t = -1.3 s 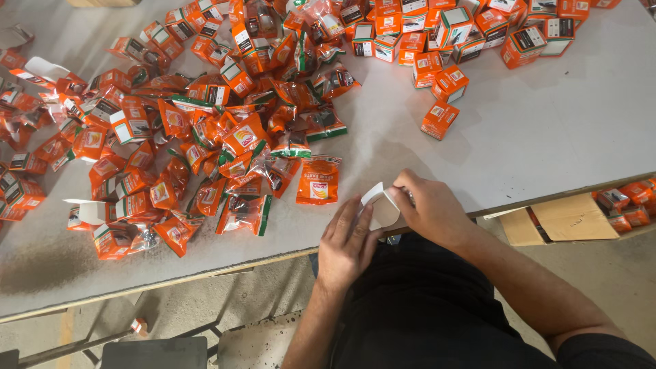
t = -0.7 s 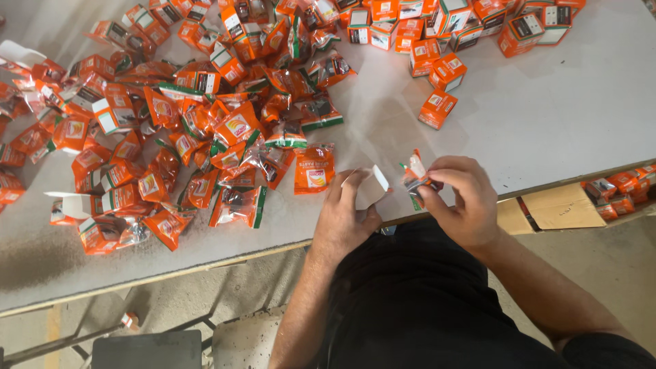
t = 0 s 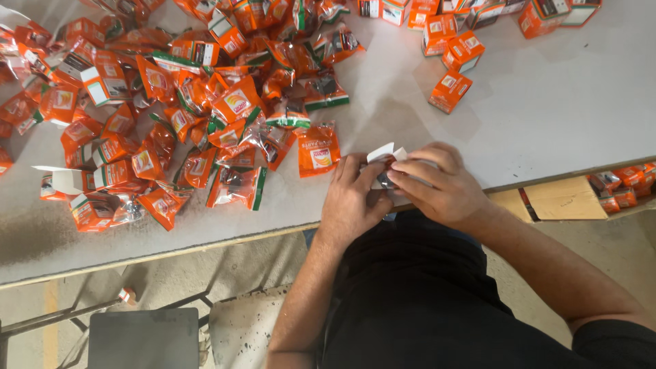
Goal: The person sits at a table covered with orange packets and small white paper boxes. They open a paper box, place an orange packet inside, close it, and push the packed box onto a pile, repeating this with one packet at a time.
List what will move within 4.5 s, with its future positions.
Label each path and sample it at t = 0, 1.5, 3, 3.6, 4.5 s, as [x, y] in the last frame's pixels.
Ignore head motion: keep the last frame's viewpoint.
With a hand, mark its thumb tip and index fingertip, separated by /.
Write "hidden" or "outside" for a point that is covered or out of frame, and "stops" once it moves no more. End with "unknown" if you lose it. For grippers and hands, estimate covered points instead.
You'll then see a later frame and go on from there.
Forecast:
small orange paper box: [382, 170] [381, 169] [382, 176] [385, 177] [406, 68]
left hand: [384, 199]/[385, 163] [383, 190]/[379, 179] [380, 195]/[378, 181] [379, 203]/[378, 188] [291, 154]/[284, 139]
right hand: [395, 192]/[390, 174] [392, 173]/[398, 156] [390, 192]/[382, 176] [395, 192]/[392, 181] [357, 136]/[361, 116]

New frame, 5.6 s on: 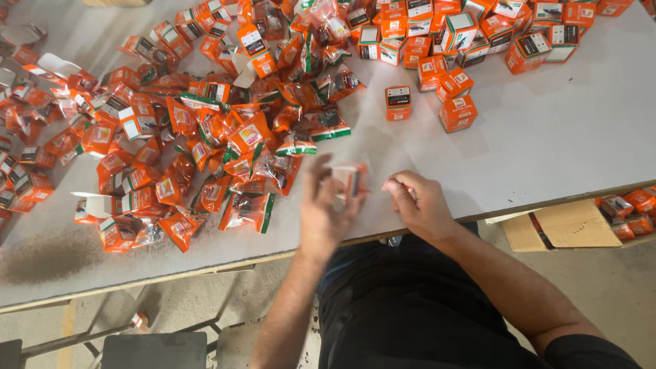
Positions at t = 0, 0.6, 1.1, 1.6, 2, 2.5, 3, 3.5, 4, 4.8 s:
small orange paper box: [348, 184] [381, 195] [383, 195] [379, 193] [379, 194] [380, 194] [382, 191] [385, 203] [384, 202] [428, 103]
orange plastic packet: [395, 189] [413, 189] [436, 188] [380, 191] [382, 197] [380, 197] hidden hidden hidden hidden
left hand: [358, 188]/[339, 188] [369, 214]/[364, 195] [388, 217]/[375, 184] [383, 219]/[370, 180] [389, 220]/[382, 187] [387, 217]/[369, 189] [382, 219]/[383, 203] [384, 218]/[361, 202] [388, 217]/[371, 202] [270, 54]/[238, 18]
right hand: [389, 184]/[386, 189] [398, 188]/[401, 180] [432, 196]/[431, 177] [398, 232]/[390, 222] [402, 216]/[390, 207] [390, 213]/[386, 197] [395, 211]/[388, 197] [390, 219]/[384, 200] [389, 213]/[386, 204] [291, 170]/[290, 153]

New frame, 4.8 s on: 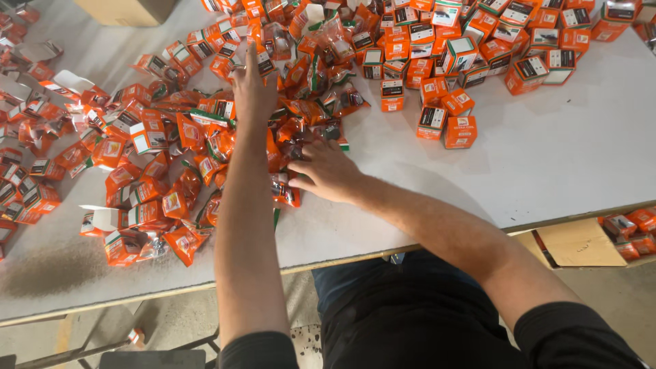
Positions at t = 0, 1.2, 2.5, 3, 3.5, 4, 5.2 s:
small orange paper box: [261, 64] [352, 208] [381, 206] [381, 201] [382, 204] [383, 202] [379, 212]
orange plastic packet: [297, 149] [401, 214] [430, 213] [379, 198] [382, 207] [385, 205] hidden
left hand: [276, 73]/[247, 40] [352, 226]/[350, 194] [387, 227]/[375, 193] [388, 231]/[372, 192] [385, 230]/[376, 202] [382, 227]/[381, 209] [383, 227]/[367, 211]
right hand: [295, 184]/[294, 168] [402, 204]/[393, 201] [423, 228]/[437, 189] [406, 226]/[390, 212] [388, 224]/[383, 205] [393, 218]/[402, 186] [388, 221]/[381, 213]

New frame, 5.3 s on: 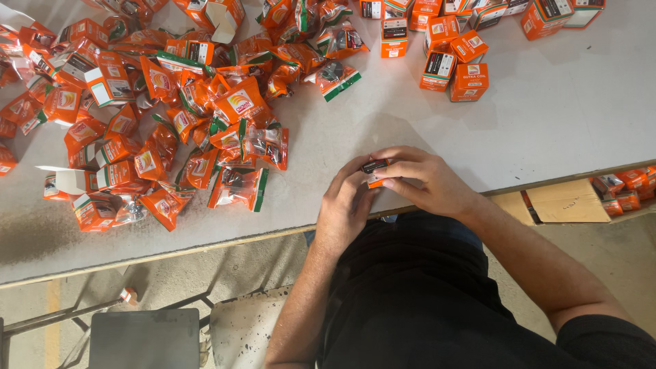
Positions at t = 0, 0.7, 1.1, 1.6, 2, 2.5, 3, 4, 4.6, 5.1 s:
small orange paper box: [375, 172] [376, 177] [378, 174] [389, 151] [399, 131] [418, 121] [448, 89] stops
small orange paper box: [94, 211] [94, 211] [94, 211] [94, 211] [94, 211] [94, 208] [307, 168] [380, 167] [378, 165] [370, 161]
orange plastic packet: [269, 145] [269, 145] [269, 145] [269, 145] [271, 135] [340, 149] [381, 157] [406, 159] [422, 168] [373, 161]
left hand: [378, 190]/[369, 174] [376, 193]/[376, 181] [372, 194]/[375, 186] [244, 181]/[211, 162] [134, 160]/[117, 140] [111, 193]/[95, 190] [328, 167]/[283, 145] [385, 201]/[368, 177] [381, 188]/[367, 149] [386, 188]/[372, 153]
right hand: [384, 186]/[376, 176] [389, 193]/[381, 178] [395, 190]/[393, 180] [355, 142]/[335, 125] [295, 163]/[279, 126] [337, 158]/[343, 145] [370, 162]/[371, 151] [394, 156]/[390, 146] [405, 185]/[417, 154] [393, 184]/[378, 172]

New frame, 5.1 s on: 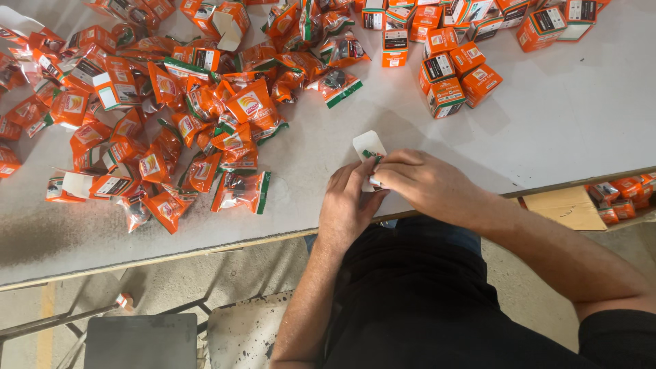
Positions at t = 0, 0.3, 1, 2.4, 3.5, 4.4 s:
small orange paper box: [371, 167] [375, 163] [384, 168] [382, 178] [418, 95] [418, 95]
small orange paper box: hidden hidden hidden hidden [108, 133] [348, 120]
orange plastic packet: [338, 87] [338, 87] [338, 87] [338, 87] hidden [440, 155]
left hand: [386, 193]/[373, 159] [386, 194]/[373, 161] [381, 197]/[376, 175] [388, 195]/[380, 177] [172, 142]/[146, 124] [346, 146]/[362, 119]
right hand: [394, 190]/[379, 178] [385, 182]/[383, 167] [382, 198]/[386, 171] [391, 196]/[387, 182] [374, 172]/[359, 161] [409, 153]/[407, 143]

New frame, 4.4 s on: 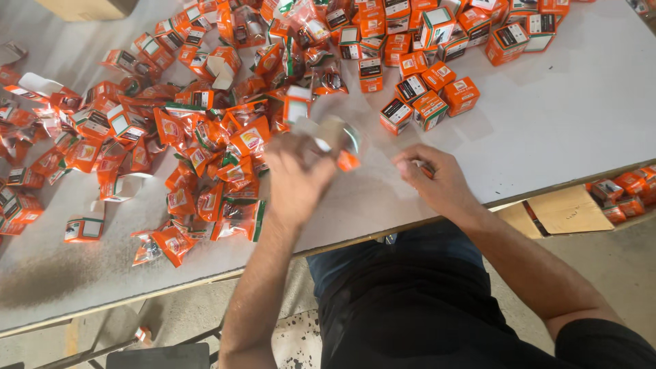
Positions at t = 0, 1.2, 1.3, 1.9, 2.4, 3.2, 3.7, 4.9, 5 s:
small orange paper box: [333, 144] [367, 196] [371, 191] [366, 195] [380, 193] [379, 191] [379, 193] [379, 198] [379, 199]
orange plastic packet: [422, 169] [397, 189] [401, 188] [371, 187] [378, 200] [377, 196] hidden hidden hidden
orange paper box with white panel: [297, 106] [290, 180] stops
orange paper box with open flap: [346, 159] [325, 130] stops
left hand: [335, 168]/[346, 142] [381, 227]/[357, 205] [377, 213]/[359, 196] [373, 217]/[359, 176] [381, 217]/[372, 187] [382, 216]/[377, 196] [383, 217]/[374, 199] [382, 214]/[360, 199] [382, 216]/[369, 202]
right hand: [397, 169]/[395, 159] [381, 193]/[388, 178] [388, 201]/[393, 176] [387, 211]/[367, 194] [387, 195]/[385, 183] [395, 207]/[390, 176] [391, 200]/[387, 186] [386, 211]/[380, 200] [385, 215]/[379, 203]

